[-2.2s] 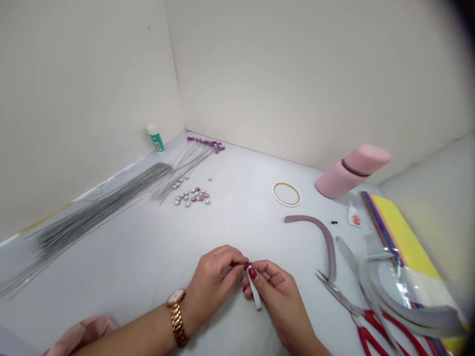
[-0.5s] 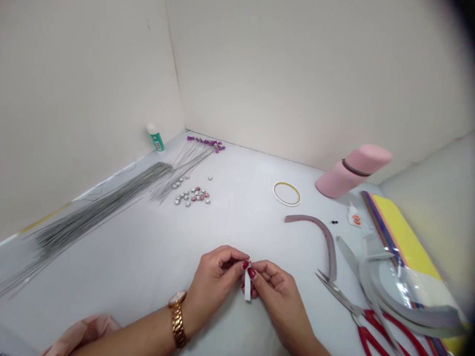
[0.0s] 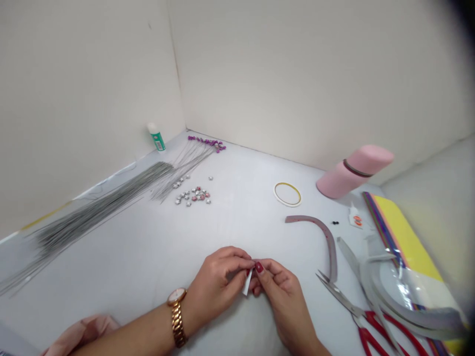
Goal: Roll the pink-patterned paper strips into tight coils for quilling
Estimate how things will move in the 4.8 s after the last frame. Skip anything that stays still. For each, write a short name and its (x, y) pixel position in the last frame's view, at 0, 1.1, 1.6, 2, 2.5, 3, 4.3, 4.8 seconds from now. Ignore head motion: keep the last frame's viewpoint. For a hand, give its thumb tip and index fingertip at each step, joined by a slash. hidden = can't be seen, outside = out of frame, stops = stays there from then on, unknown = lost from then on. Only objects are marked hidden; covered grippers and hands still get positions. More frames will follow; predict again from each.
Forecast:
pink-patterned paper strip with white back: (249, 279) (251, 274) (250, 271) (249, 268) (249, 267) (249, 267) hidden (251, 266)
left hand: (244, 270)/(260, 271) (250, 263)/(254, 265) (250, 265)/(249, 263) (252, 266)/(249, 265) (252, 262)/(252, 262) (250, 263)/(251, 262) (248, 279)/(266, 260) (247, 263)/(249, 247)
right hand: (256, 264)/(247, 267) (252, 268)/(255, 260) (249, 268)/(250, 273) (251, 268)/(251, 271) (253, 268)/(252, 265) (250, 270)/(251, 275) (252, 266)/(251, 278) (253, 265)/(247, 271)

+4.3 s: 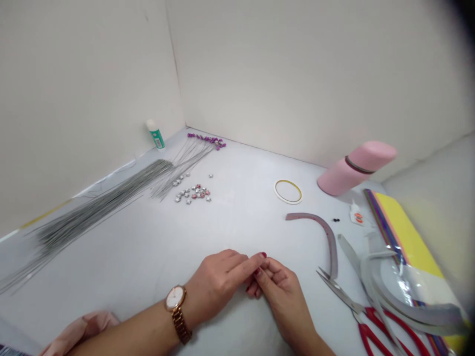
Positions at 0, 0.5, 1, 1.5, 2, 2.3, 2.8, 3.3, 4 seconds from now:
left hand: (248, 276)/(267, 257) (247, 260)/(249, 244) (250, 256)/(251, 264) (248, 255)/(250, 262) (251, 257)/(250, 268) (253, 262)/(255, 270) (247, 260)/(252, 272) (251, 259)/(252, 267) (258, 271)/(262, 271)

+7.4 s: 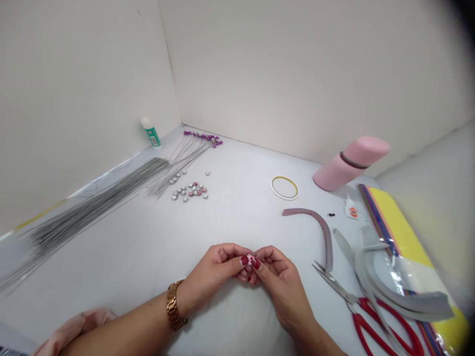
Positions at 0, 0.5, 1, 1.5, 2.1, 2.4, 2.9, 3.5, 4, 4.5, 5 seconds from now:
left hand: (253, 258)/(259, 262) (252, 260)/(258, 264) (252, 262)/(259, 263) (252, 262)/(264, 265) (247, 253)/(252, 256) (250, 259)/(251, 262) (250, 259)/(254, 269) (250, 254)/(254, 260) (252, 268)/(258, 265) (249, 261)/(255, 257) (250, 265)/(256, 262)
right hand: (252, 259)/(256, 263) (252, 261)/(255, 267) (251, 262)/(255, 269) (256, 258)/(255, 273) (254, 258)/(251, 273) (252, 262)/(248, 277) (252, 264)/(249, 282) (255, 258)/(250, 268) (254, 261)/(257, 279) (259, 256)/(255, 266) (253, 259)/(254, 267)

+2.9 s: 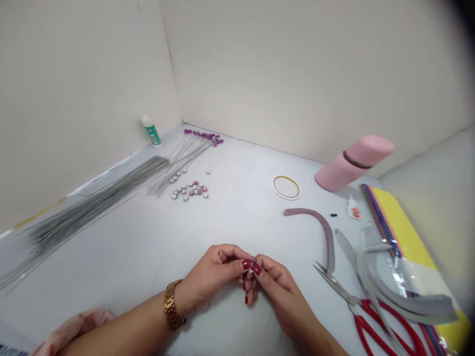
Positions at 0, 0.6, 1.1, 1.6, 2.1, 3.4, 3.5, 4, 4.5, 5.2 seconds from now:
pink-patterned paper strip with white back: (252, 267) (250, 258) (250, 265) (248, 259) (248, 264) (248, 264) (247, 264) (249, 266) (253, 264) (253, 265)
left hand: (252, 260)/(255, 270) (252, 255)/(255, 261) (253, 269)/(259, 266) (250, 262)/(256, 258) (252, 266)/(257, 263) (249, 268)/(251, 267) (249, 269)/(252, 267) (248, 269)/(252, 269) (254, 266)/(257, 269) (252, 262)/(249, 268)
right hand: (254, 265)/(250, 284) (256, 259)/(251, 269) (256, 262)/(258, 280) (260, 257)/(256, 267) (255, 260)/(255, 268) (254, 260)/(254, 267) (254, 261)/(253, 268) (260, 270)/(252, 274) (257, 260)/(259, 270) (257, 260)/(256, 269)

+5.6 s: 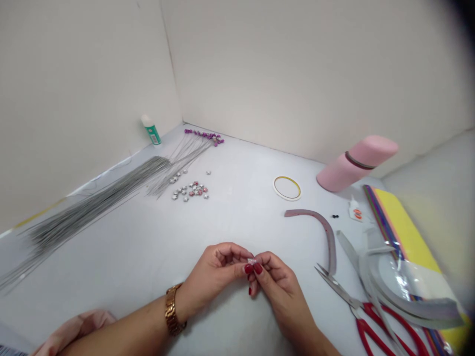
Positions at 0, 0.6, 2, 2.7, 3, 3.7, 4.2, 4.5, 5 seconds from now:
pink-patterned paper strip with white back: (252, 262) (251, 265) (249, 266) (249, 279) (248, 279) (251, 274) (250, 273) (248, 271) (252, 269)
left hand: (255, 264)/(254, 264) (251, 271)/(251, 271) (243, 259)/(245, 269) (246, 270)/(240, 288) (247, 267)/(242, 285) (246, 264)/(247, 274) (249, 262)/(247, 272) (250, 259)/(246, 270) (251, 271)/(260, 270)
right hand: (256, 263)/(254, 274) (255, 263)/(253, 273) (251, 272)/(249, 288) (250, 266)/(243, 292) (250, 267)/(246, 291) (255, 261)/(245, 282) (253, 263)/(246, 286) (252, 266)/(246, 288) (255, 265)/(252, 288)

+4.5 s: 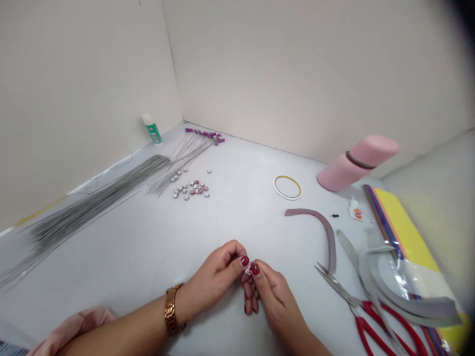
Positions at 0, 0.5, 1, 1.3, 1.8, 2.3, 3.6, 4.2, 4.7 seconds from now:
left hand: (251, 258)/(247, 269) (252, 269)/(261, 268) (251, 263)/(254, 268) (250, 262)/(253, 268) (250, 273)/(254, 275) (254, 272)/(255, 278) (253, 269)/(248, 280) stops
right hand: (253, 265)/(247, 287) (256, 263)/(252, 287) (255, 266)/(251, 286) (260, 268)/(256, 270) (256, 270)/(258, 275) (257, 267)/(258, 271) (255, 273)/(255, 281) (261, 264)/(258, 272) outside/(379, 329)

